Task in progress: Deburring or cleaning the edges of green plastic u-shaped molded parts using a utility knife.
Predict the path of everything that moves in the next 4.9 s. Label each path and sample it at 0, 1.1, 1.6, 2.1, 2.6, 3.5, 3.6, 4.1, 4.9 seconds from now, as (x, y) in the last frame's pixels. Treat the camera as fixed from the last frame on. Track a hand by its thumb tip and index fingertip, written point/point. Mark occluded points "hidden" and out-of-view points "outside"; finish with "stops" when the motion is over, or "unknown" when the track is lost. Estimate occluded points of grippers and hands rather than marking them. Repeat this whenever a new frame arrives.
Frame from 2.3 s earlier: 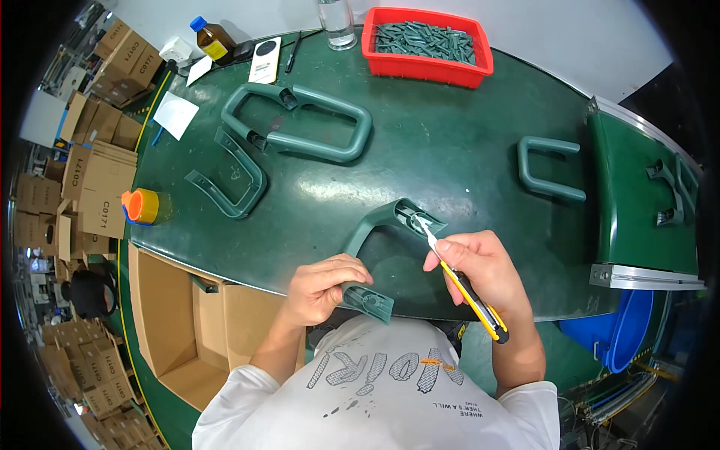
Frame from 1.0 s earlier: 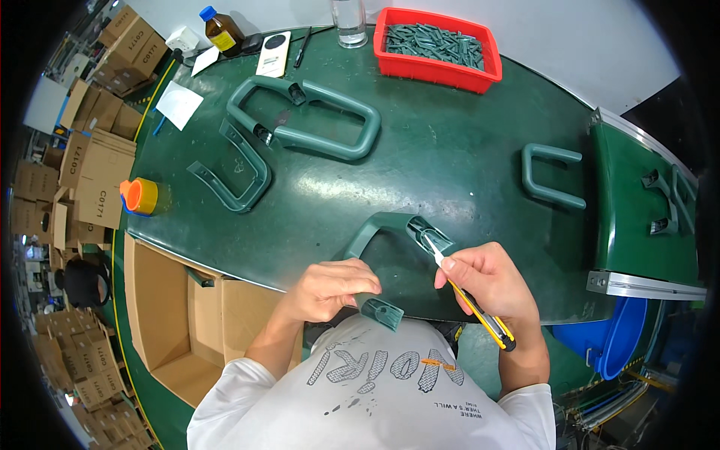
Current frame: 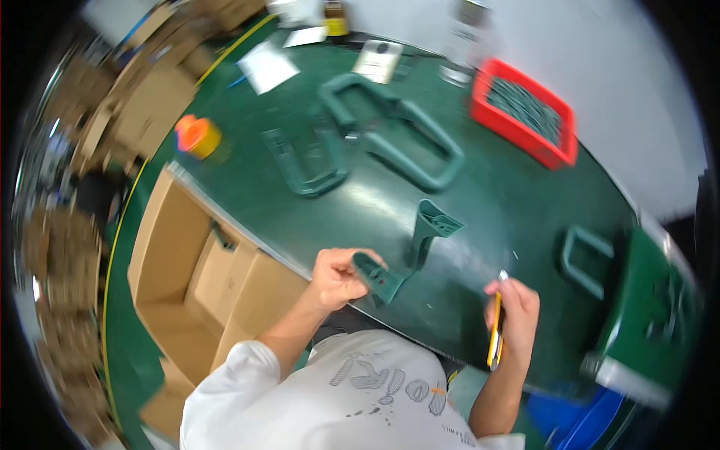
yellow and black utility knife: (496, 323) (495, 312) (521, 279) (545, 264) (484, 313) (468, 298) (469, 297) (465, 292) (523, 246)
green U-shaped plastic part: (414, 261) (219, 245) (232, 248) stops
green U-shaped plastic part: (568, 253) (568, 253) (568, 253) (545, 245) (478, 285) (447, 295) (445, 296) (447, 284) (403, 319)
left hand: (368, 289)/(377, 267) (227, 216)/(227, 224) (214, 211)/(211, 211) (226, 206)/(228, 198) (436, 247)/(441, 241) (419, 266)/(414, 258) (420, 269)/(414, 261) (422, 286)/(415, 275) (406, 253)/(414, 251)
right hand: (506, 279)/(487, 292) (512, 267)/(495, 276) (516, 274)/(522, 266) (535, 262)/(548, 255) (464, 301)/(464, 279) (452, 279)/(455, 267) (457, 278)/(455, 269) (450, 277)/(448, 291) (494, 236)/(503, 220)

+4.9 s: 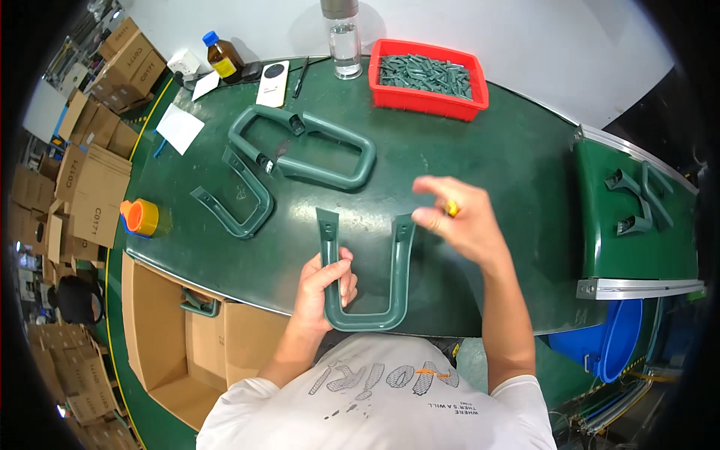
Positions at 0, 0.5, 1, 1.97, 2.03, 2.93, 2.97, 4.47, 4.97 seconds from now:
yellow and black utility knife: (452, 208) (426, 270) (408, 284) (403, 304) (403, 304) (403, 291) (400, 284) (413, 288) (413, 290)
green U-shaped plastic part: (364, 322) (269, 253) (264, 229) (267, 226) (266, 227) (276, 231) (279, 231) (284, 224) (283, 226)
left hand: (342, 261)/(350, 255) (389, 278)/(375, 251) (360, 301)/(355, 269) (356, 303)/(353, 272) (356, 303)/(353, 272) (366, 317)/(364, 287) (370, 325)/(368, 294) (363, 289)/(357, 264) (362, 292)/(356, 268)
right hand: (418, 210)/(422, 192) (400, 253)/(394, 257) (406, 287)/(406, 281) (396, 306)/(399, 302) (396, 306)/(398, 302) (397, 287)/(401, 282) (397, 284)/(401, 279) (406, 293)/(407, 282) (402, 291)/(407, 281)

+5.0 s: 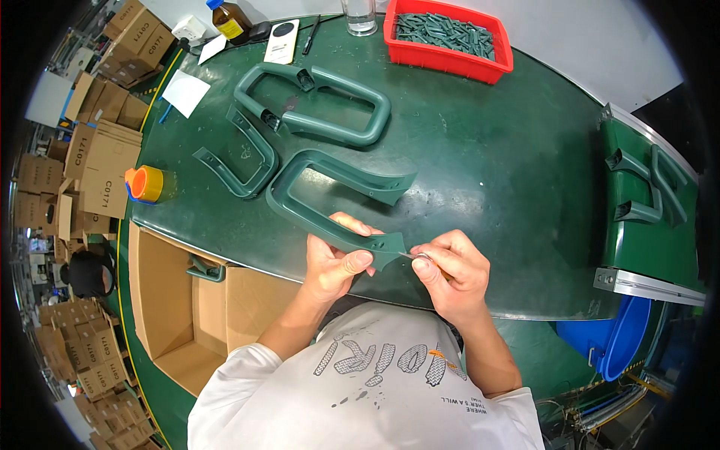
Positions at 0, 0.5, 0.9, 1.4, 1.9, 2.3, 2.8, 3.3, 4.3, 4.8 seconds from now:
yellow and black utility knife: (425, 259) (460, 258) (442, 275) (432, 259) (437, 264) (438, 277) (438, 296) (436, 296) (411, 264) (401, 263)
green U-shaped plastic part: (285, 182) (325, 226) (296, 278) (261, 243) (260, 244) (267, 261) (263, 248) (261, 247) (340, 204) (355, 201)
left hand: (368, 257)/(364, 231) (407, 314)/(409, 285) (408, 256)/(395, 205) (384, 251)/(376, 216) (386, 256)/(377, 223) (390, 281)/(384, 246) (382, 275)/(378, 241) (379, 269)/(377, 236) (360, 216)/(371, 231) (376, 240)/(377, 251)
right hand: (413, 259)/(419, 249) (449, 206)/(443, 222) (426, 229)/(425, 249) (417, 250)/(418, 252) (416, 250)/(418, 252) (434, 223)/(434, 227) (430, 248)/(415, 274) (418, 261)/(411, 286) (410, 271)/(405, 271) (404, 270)/(407, 277)

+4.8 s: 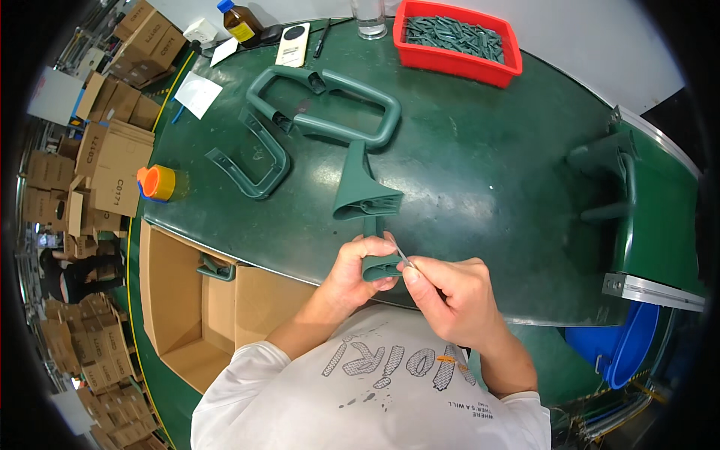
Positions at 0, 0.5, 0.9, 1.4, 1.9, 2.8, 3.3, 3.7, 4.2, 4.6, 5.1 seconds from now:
yellow and black utility knife: (409, 264) (410, 254) (413, 256) (448, 313) (406, 266) (412, 239) hidden hidden hidden (455, 278) (465, 242)
green U-shaped plastic part: (366, 202) (379, 208) (381, 208) (324, 150) (155, 272) (202, 283) stops
green U-shaped plastic part: (628, 186) (628, 186) (628, 186) (628, 186) (628, 186) hidden hidden hidden (473, 223) (407, 251) (374, 256)
left hand: (386, 242)/(387, 253) (394, 253)/(391, 257) (393, 252)/(389, 258) (363, 240)/(355, 241) (198, 255)/(202, 257) (226, 302)/(224, 303) (210, 311)/(202, 312) (189, 282)/(181, 279) (243, 208)/(244, 198) (374, 201)/(400, 203) (392, 208)/(402, 205)
right hand: (412, 271)/(415, 279) (412, 259)/(413, 265) (417, 262)/(432, 281) (419, 275)/(415, 277) (388, 234)/(382, 244) (405, 219)/(399, 224) (551, 185)/(563, 183) (540, 218)/(554, 210) (481, 236)/(498, 220) (446, 265)/(447, 248) (445, 237)/(457, 206)

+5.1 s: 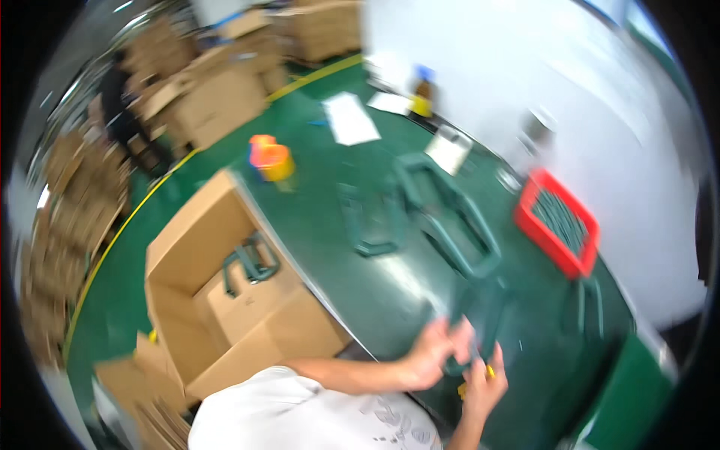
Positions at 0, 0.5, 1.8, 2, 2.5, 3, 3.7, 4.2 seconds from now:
yellow and black utility knife: (486, 372) (501, 352) (485, 360) (479, 369) (468, 365) (462, 368) (468, 377) (482, 366)
green U-shaped plastic part: (464, 354) (450, 343) (462, 374) (466, 384) (455, 282) (466, 292) (452, 291) (445, 386)
left hand: (468, 327)/(471, 327) (484, 352)/(485, 343) (432, 315)/(454, 316) (453, 336)/(466, 314) (442, 349)/(444, 327) (440, 357)/(442, 336) (439, 363)/(446, 342) (448, 347)/(460, 331)
right hand: (476, 362)/(494, 345) (489, 339)/(488, 335) (477, 343)/(480, 336) (466, 349)/(462, 342) (464, 366)/(471, 359) (454, 365)/(463, 365) (453, 364)/(456, 360) (475, 351)/(474, 345)

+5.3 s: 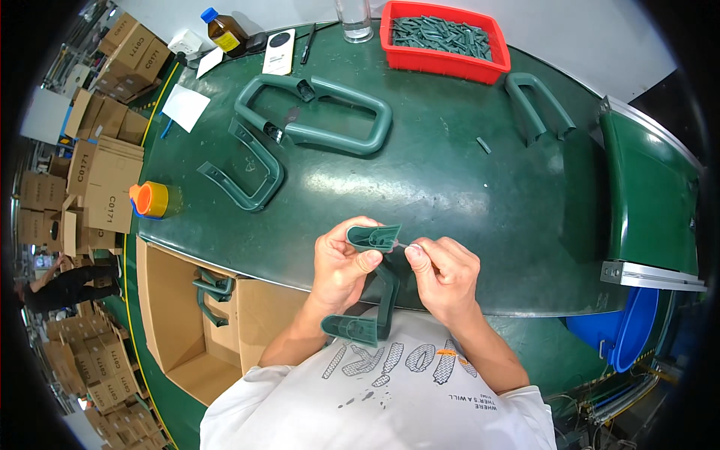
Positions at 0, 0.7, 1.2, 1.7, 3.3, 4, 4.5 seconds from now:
yellow and black utility knife: (414, 249) (444, 290) (440, 282) (437, 273) (441, 269) (447, 301) (437, 304)
green U-shaped plastic part: (386, 301) (365, 328) (364, 327) (355, 242) (260, 266) (261, 250) (259, 253)
left hand: (385, 257)/(382, 229) (373, 267)/(389, 226) (374, 252)/(381, 220) (345, 226)/(308, 206) (381, 265)/(368, 233) (376, 285)/(371, 246) (375, 289)/(371, 248)
right hand: (410, 246)/(417, 248) (425, 247)/(422, 283) (419, 304)/(430, 316) (405, 275)/(405, 265) (415, 257)/(419, 255) (434, 254)/(428, 288) (419, 269)/(422, 304)

